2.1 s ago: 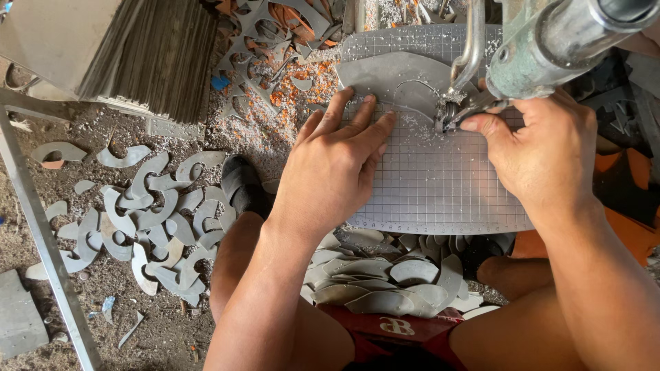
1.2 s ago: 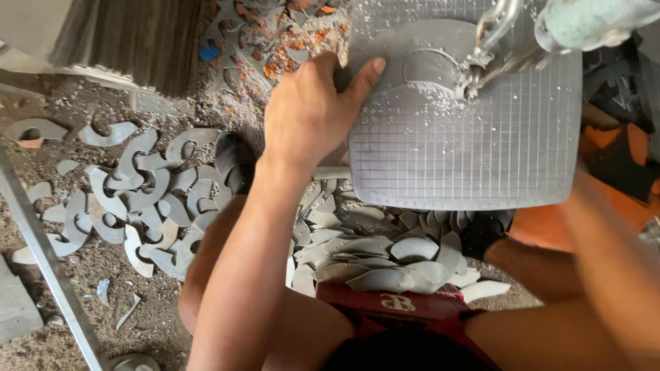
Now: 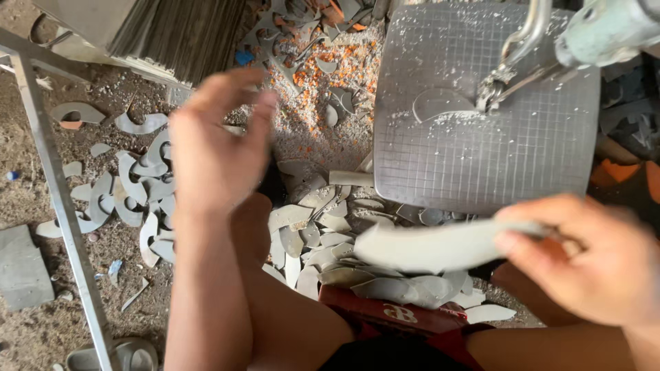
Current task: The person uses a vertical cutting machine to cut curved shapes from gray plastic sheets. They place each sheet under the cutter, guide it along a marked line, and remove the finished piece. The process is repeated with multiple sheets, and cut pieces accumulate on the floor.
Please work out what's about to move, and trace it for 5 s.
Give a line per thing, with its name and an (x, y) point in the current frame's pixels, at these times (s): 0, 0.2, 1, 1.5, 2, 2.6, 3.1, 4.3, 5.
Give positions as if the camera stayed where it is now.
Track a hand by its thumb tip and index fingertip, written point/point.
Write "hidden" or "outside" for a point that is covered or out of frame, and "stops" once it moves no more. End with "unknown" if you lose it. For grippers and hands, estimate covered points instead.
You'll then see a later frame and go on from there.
small gray crescent cutout: (441, 103) (441, 103) (441, 103) (441, 103) (441, 103) (441, 103) (448, 22) outside outside
gray curved plastic sheet: (443, 247) (472, 158) (572, 147) (507, 148) (496, 136) (496, 130) (495, 126) (492, 126) (482, 134)
left hand: (271, 95)/(260, 77) (410, 180)/(411, 151) (451, 169)/(453, 153) (460, 197)/(455, 165) (456, 171)/(452, 140) (443, 147)/(436, 121) (440, 142)/(431, 70) (431, 107)/(418, 41) (460, 177)/(439, 135)
right hand: (500, 239)/(498, 213) (536, 180)/(550, 162) (467, 223)/(467, 187) (547, 176)/(545, 144) (548, 153)/(546, 122) (534, 160)/(545, 127) (520, 156)/(548, 123) (495, 165)/(545, 137) (541, 179)/(538, 157)

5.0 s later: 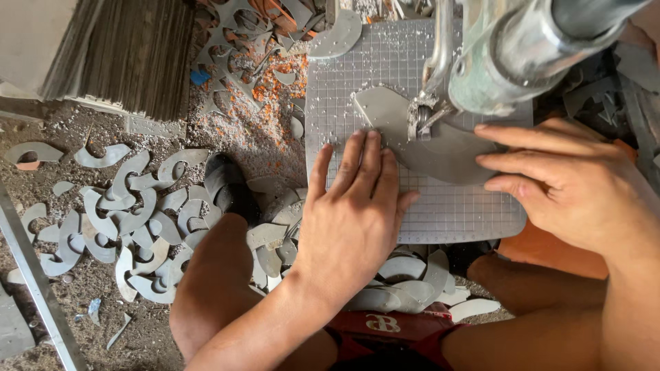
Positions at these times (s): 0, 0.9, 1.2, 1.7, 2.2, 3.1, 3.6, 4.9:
gray curved plastic sheet: (428, 146) (431, 141) (428, 141) (427, 139) (429, 141) (422, 140) (419, 137) (414, 130)
left hand: (409, 193)/(383, 153) (409, 179)/(383, 126) (410, 177)/(383, 121) (406, 163)/(384, 105) (398, 146)/(388, 94) (446, 198)/(397, 156) (429, 186)/(393, 147) (406, 158)/(392, 114)
right hand: (492, 183)/(487, 161) (493, 185)/(482, 169) (474, 197)/(476, 173) (446, 206)/(463, 180) (432, 204)/(453, 179) (455, 181)/(452, 131) (444, 178)/(453, 130) (444, 166)/(457, 127)

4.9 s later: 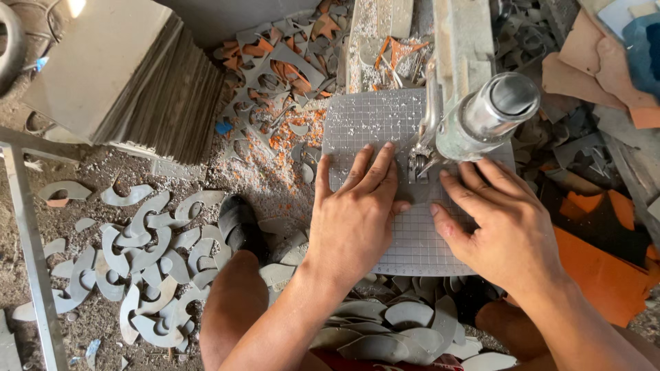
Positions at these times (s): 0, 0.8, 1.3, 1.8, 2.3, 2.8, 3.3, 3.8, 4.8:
gray curved plastic sheet: (410, 180) (403, 167) (398, 152) (391, 140) (383, 132) (375, 120) hidden hidden (159, 234)
left hand: (403, 204)/(392, 166) (399, 191)/(397, 151) (396, 187)/(402, 157) (396, 182)/(400, 149) (386, 166)/(401, 141) (366, 132)/(345, 114) (140, 207)/(93, 197) (189, 218)/(160, 203) (369, 241)/(363, 198)
right hand: (437, 212)/(447, 179) (441, 205)/(447, 176) (443, 203)/(453, 174) (445, 201)/(454, 172) (443, 197)/(454, 167) (435, 193)/(446, 174) (435, 219)/(440, 199) (389, 262)/(391, 250) (451, 257)/(456, 233)

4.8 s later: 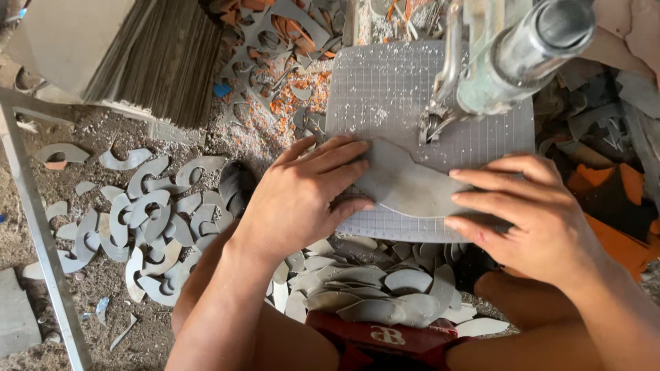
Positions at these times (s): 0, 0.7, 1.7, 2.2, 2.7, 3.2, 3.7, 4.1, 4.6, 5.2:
gray curved plastic sheet: (412, 185) (412, 160) (418, 157) (423, 157) (427, 158) (436, 156) (439, 157) (427, 156) (424, 162) (424, 156)
left hand: (368, 207)/(363, 161) (371, 169)/(373, 131) (382, 174)/(374, 132) (390, 181)/(375, 140) (402, 186)/(383, 147) (415, 189)/(400, 150) (425, 185)/(414, 144) (395, 208)/(394, 154) (387, 211)/(384, 177) (399, 210)/(392, 173)
right hand: (453, 224)/(460, 200) (462, 204)/(455, 182) (466, 196)/(462, 176) (468, 173)/(478, 158) (496, 150)/(497, 141) (480, 134)/(498, 106) (490, 101)/(500, 97) (476, 129)/(488, 115) (450, 189)/(466, 161) (452, 176)/(467, 149)

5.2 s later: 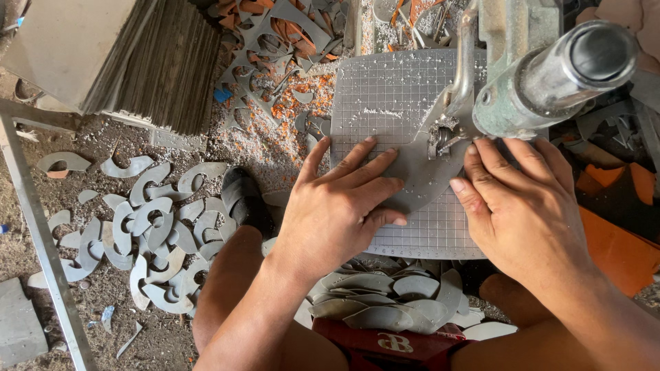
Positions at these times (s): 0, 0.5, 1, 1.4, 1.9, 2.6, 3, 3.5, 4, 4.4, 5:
gray curved plastic sheet: (428, 167) (430, 156) (429, 149) (430, 144) (427, 139) (425, 132) (422, 125) (417, 119) (411, 115) (406, 110) (400, 105)
left hand: (403, 223)/(395, 185) (426, 225)/(408, 194) (440, 224)/(423, 197) (457, 219)/(434, 200) (395, 198)/(398, 156) (413, 206)/(409, 161) (418, 207)/(407, 159) (420, 208)/(407, 156) (420, 209)/(407, 155) (422, 205)/(406, 152) (421, 200)/(405, 147)
right hand: (456, 187)/(472, 158) (461, 173)/(471, 144) (466, 164)/(470, 142) (470, 157)/(464, 121) (423, 217)/(459, 177) (434, 205)/(464, 189) (443, 196)/(470, 159) (447, 189)/(479, 174) (454, 181)/(481, 168) (458, 172)/(481, 160) (461, 158)/(484, 151)

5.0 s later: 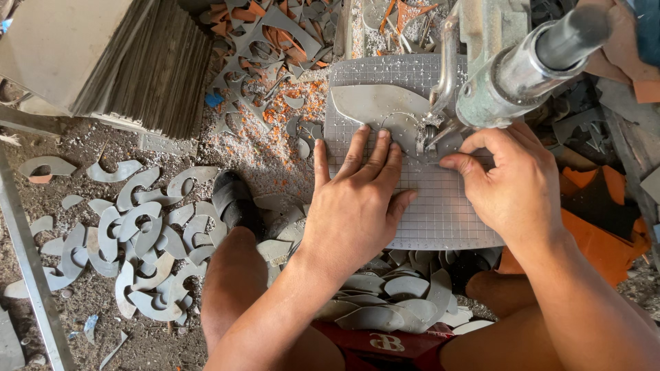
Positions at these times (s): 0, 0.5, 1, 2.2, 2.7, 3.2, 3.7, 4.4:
gray curved plastic sheet: (388, 108) (385, 104) (385, 102) (166, 134) hidden hidden hidden (179, 199)
left hand: (410, 196)/(393, 147) (410, 190)/(392, 146) (410, 185)/(394, 143) (154, 180)/(122, 173) (168, 220)/(140, 210) (218, 215)/(193, 196) (229, 199)/(205, 177) (407, 221)/(403, 195)
right hand: (445, 157)/(466, 150) (446, 151)/(468, 143) (447, 144)/(463, 134) (489, 184)/(498, 179) (367, 255)/(381, 248) (364, 257)/(359, 235) (466, 294)/(415, 279) (490, 214)/(476, 185)

